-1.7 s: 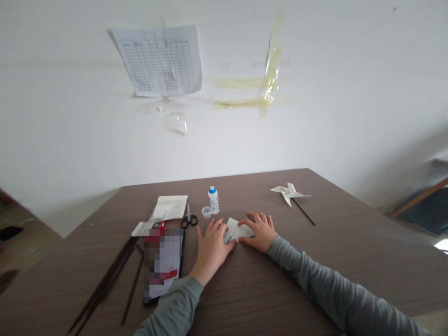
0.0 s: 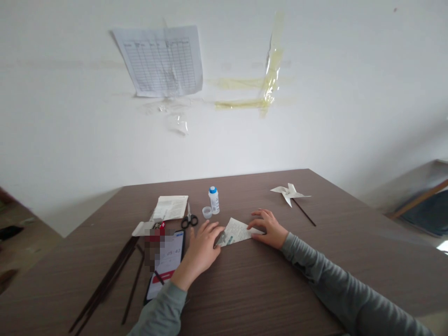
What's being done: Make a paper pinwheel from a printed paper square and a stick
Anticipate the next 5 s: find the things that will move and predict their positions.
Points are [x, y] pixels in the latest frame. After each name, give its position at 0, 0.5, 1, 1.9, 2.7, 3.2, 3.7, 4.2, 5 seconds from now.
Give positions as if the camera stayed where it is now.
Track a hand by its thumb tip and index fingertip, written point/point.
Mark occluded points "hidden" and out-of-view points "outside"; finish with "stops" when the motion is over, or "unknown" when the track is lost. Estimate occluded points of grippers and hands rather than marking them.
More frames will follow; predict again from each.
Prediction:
left hand: [215, 246]/[227, 230] [231, 239]/[235, 234] [228, 241]/[234, 231] [209, 245]/[218, 233] [214, 239]/[219, 230] [215, 240]/[221, 234] stops
right hand: [251, 237]/[245, 231] [240, 239]/[236, 232] [241, 240]/[237, 231] [259, 234]/[254, 228] [248, 232]/[244, 225] [249, 232]/[243, 226] [249, 232]/[242, 224] [251, 231]/[246, 227] [250, 227]/[248, 229]

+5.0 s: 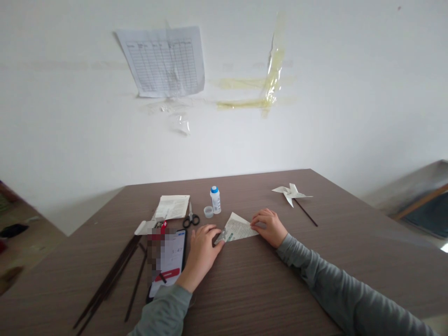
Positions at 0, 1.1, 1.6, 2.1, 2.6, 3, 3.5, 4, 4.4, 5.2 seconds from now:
printed paper square: [237, 227] [239, 230] [240, 239] [233, 233] [236, 235] [235, 230] stops
left hand: [219, 240]/[222, 233] [216, 227]/[223, 233] [221, 245]/[231, 233] [227, 247]/[233, 245] [230, 255]/[233, 244] [228, 245]/[233, 244] [221, 238]/[226, 240] [218, 238]/[229, 235] stops
right hand: [251, 226]/[249, 229] [249, 234]/[260, 239] [252, 235]/[248, 234] [243, 241]/[240, 240] [245, 253]/[239, 235] [245, 241]/[243, 240] [246, 239]/[246, 238] [249, 229]/[244, 226] [249, 232]/[244, 230] [248, 230]/[242, 229]

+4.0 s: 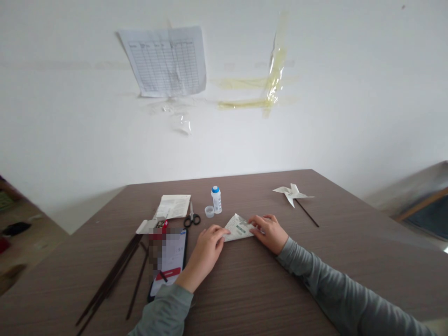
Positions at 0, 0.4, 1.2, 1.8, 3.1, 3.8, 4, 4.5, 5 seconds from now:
left hand: [219, 238]/[231, 235] [219, 239]/[229, 235] [220, 240]/[229, 235] [221, 239]/[228, 235] [228, 243]/[237, 233] [230, 235]/[239, 227] [230, 236]/[240, 227] [232, 236]/[238, 225] [229, 238]/[236, 226]
right hand: [250, 229]/[245, 226] [250, 232]/[245, 230] [249, 230]/[243, 229] [249, 230]/[242, 229] [249, 230]/[242, 229] [247, 229]/[242, 230] [247, 230]/[238, 229] [240, 235]/[239, 231] [245, 235]/[239, 228]

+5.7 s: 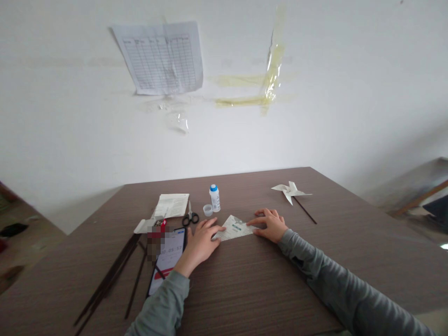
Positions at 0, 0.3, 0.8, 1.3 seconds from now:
right hand: [254, 232]/[245, 225] [261, 231]/[248, 224] [264, 219]/[249, 217] [243, 232]/[235, 223]

